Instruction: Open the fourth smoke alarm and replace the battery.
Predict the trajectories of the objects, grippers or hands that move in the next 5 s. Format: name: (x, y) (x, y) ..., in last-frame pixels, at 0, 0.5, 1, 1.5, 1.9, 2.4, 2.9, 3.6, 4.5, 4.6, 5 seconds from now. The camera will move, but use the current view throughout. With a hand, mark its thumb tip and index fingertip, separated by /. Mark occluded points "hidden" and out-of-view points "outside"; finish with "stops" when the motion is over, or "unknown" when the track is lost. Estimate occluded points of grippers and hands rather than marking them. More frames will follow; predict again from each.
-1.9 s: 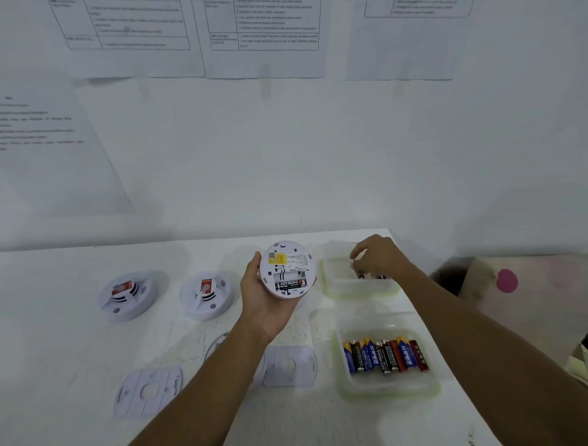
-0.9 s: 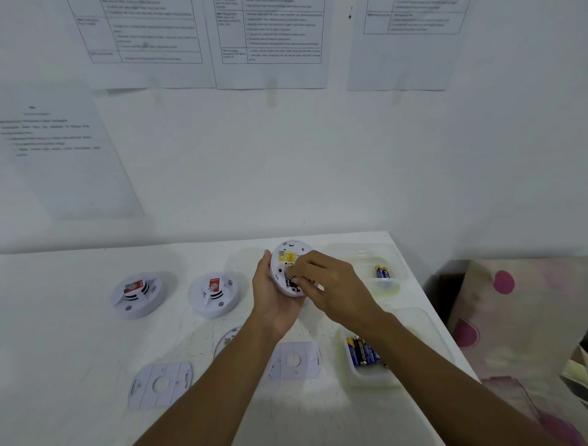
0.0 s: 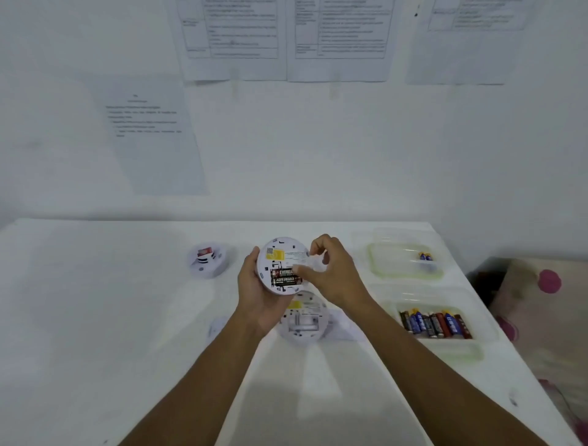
white round smoke alarm: (283, 266) (177, 295) (168, 307) (185, 315) (185, 312) (179, 309) (181, 305) (182, 300) (202, 310) (203, 313) (212, 317)
white plastic alarm back plate: (221, 329) (233, 330) (228, 315) (200, 307) (192, 309) (187, 305) (183, 300) (180, 299) hidden hidden hidden
black AA battery: (286, 272) (172, 302) (158, 316) (173, 324) hidden hidden hidden hidden hidden hidden hidden
left hand: (261, 250)/(291, 246) (145, 278)/(178, 270) (133, 292)/(168, 286) (156, 297)/(187, 292) (154, 298)/(191, 293) (148, 294)/(177, 287) (147, 292)/(182, 282) (147, 288)/(186, 279) (173, 309)/(186, 292) (178, 316)/(189, 300) (184, 314)/(190, 304)
right hand: (293, 268)/(310, 256) (216, 344)/(219, 320) (226, 307)/(216, 303) (174, 315)/(184, 300) (161, 334)/(175, 305) (155, 330)/(169, 300) (142, 323)/(165, 282) (141, 309)/(168, 278) (213, 310)/(210, 296) (216, 314)/(212, 302) (220, 328)/(214, 321)

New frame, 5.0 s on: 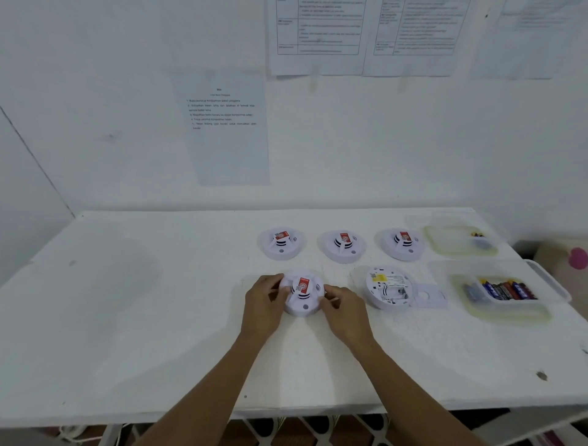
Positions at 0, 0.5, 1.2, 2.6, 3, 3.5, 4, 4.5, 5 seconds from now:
white round smoke alarm: (389, 287) (389, 287) (403, 269) (433, 224) (434, 221) (431, 218) (430, 217) (422, 221) (420, 222)
blue and yellow AA battery: (475, 235) (475, 235) (475, 235) (462, 216) (449, 224) (431, 230) (427, 230) (420, 234) (419, 235)
blue and yellow AA battery: (481, 235) (481, 235) (481, 235) (481, 235) (481, 235) (481, 235) (484, 236) (479, 238) (464, 239)
left hand: (285, 288)/(287, 280) (296, 276)/(294, 262) (379, 259)/(391, 255) (416, 217)/(430, 215) (410, 211)/(430, 212) (406, 208)/(425, 207) (405, 207)/(425, 206) (399, 211)/(416, 211) (397, 212)/(415, 211)
right hand: (322, 299)/(314, 294) (344, 292)/(337, 283) (423, 270)/(417, 260) (465, 210)/(461, 208) (451, 221)/(455, 219) (465, 240)/(444, 225) (489, 225)/(484, 223) (480, 230)/(476, 224) (461, 233)/(460, 229)

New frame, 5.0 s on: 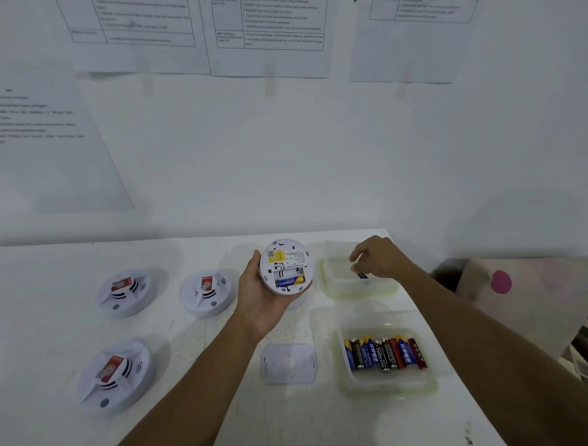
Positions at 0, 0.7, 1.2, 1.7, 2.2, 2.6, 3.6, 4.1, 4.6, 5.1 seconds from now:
white round smoke alarm: (287, 267) (289, 278) (281, 291) (239, 322) (219, 334) (218, 334) (240, 331) (241, 331) (241, 325) (237, 323)
white plastic alarm back plate: (288, 363) (288, 363) (288, 363) (288, 363) (283, 362) (269, 331) (248, 326) (246, 327) (246, 321) (242, 319)
blue and yellow AA battery: (290, 281) (291, 296) (281, 311) (238, 344) (219, 359) (217, 357) hidden hidden hidden hidden
blue and yellow AA battery: (362, 274) (293, 283) (286, 302) (241, 328) (223, 342) (221, 341) hidden hidden hidden hidden
left hand: (262, 252)/(290, 249) (262, 263)/(296, 260) (254, 278)/(290, 276) (212, 302)/(243, 294) (191, 319)/(224, 309) (189, 319)/(222, 307) (215, 314)/(249, 312) (216, 313)/(249, 305) (218, 308)/(253, 301) (213, 309)/(245, 298)
right hand: (353, 271)/(353, 265) (297, 280)/(294, 277) (275, 305)/(275, 302) (277, 328)/(280, 321) (278, 373)/(273, 349) (278, 316)/(272, 307) (226, 343)/(244, 310) (226, 344)/(240, 302) (222, 336)/(241, 301) (220, 334)/(239, 300)

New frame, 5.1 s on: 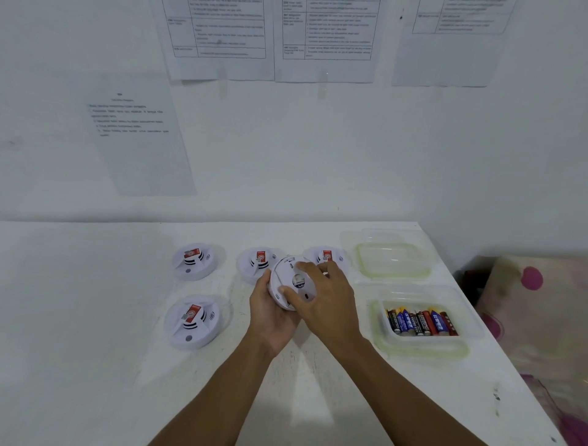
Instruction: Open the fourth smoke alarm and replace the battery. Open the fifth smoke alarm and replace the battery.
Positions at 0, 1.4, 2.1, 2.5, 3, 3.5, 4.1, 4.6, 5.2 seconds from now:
white round smoke alarm: (293, 283) (304, 285) (314, 308) stops
left hand: (275, 270)/(299, 265) (275, 273)/(289, 268) (297, 306)/(295, 292) (297, 311)/(296, 297) (294, 310)/(296, 297) (296, 308)/(297, 293) (293, 310)/(296, 294) (292, 308)/(298, 293) (291, 313)/(292, 306)
right hand: (283, 287)/(297, 264) (320, 281)/(312, 280) (320, 330)/(331, 294) (321, 333)/(331, 297) (320, 332)/(331, 295) (321, 329)/(331, 294) (329, 324)/(330, 293) stops

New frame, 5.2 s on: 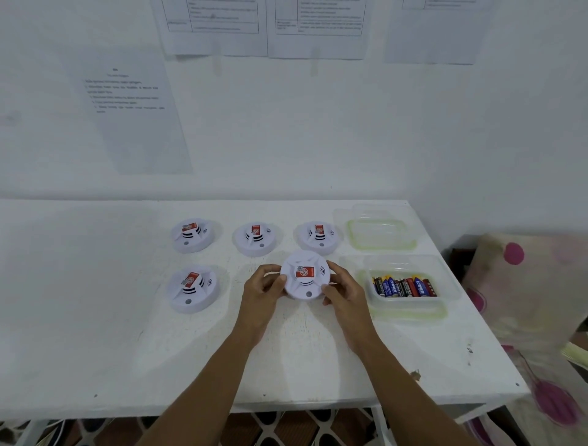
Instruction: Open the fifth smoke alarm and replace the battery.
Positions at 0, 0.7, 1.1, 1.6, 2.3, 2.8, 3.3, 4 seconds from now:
left hand: (284, 277)/(285, 272) (287, 282)/(287, 264) (293, 297)/(287, 265) (292, 302)/(285, 271) (291, 304)/(282, 275) (254, 313)/(246, 277) (190, 315)/(170, 268) (169, 306)/(172, 272)
right hand: (321, 285)/(322, 263) (321, 287)/(325, 264) (314, 298)/(318, 265) (308, 303)/(317, 273) (308, 308)/(321, 274) (298, 308)/(303, 274) (208, 308)/(223, 287) (186, 309)/(209, 279)

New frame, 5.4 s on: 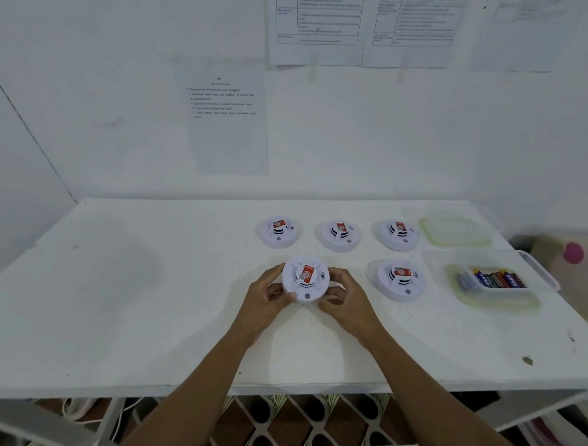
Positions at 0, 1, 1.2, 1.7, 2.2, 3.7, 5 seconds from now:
left hand: (297, 293)/(293, 264) (296, 303)/(290, 269) (295, 302)/(291, 270) (294, 303)/(289, 270) (295, 302)/(289, 272) (299, 302)/(283, 272) (280, 242)/(272, 219)
right hand: (318, 302)/(322, 274) (310, 301)/(317, 270) (310, 300)/(317, 271) (310, 302)/(315, 274) (311, 303)/(316, 274) (311, 301)/(319, 272) (277, 235)/(294, 220)

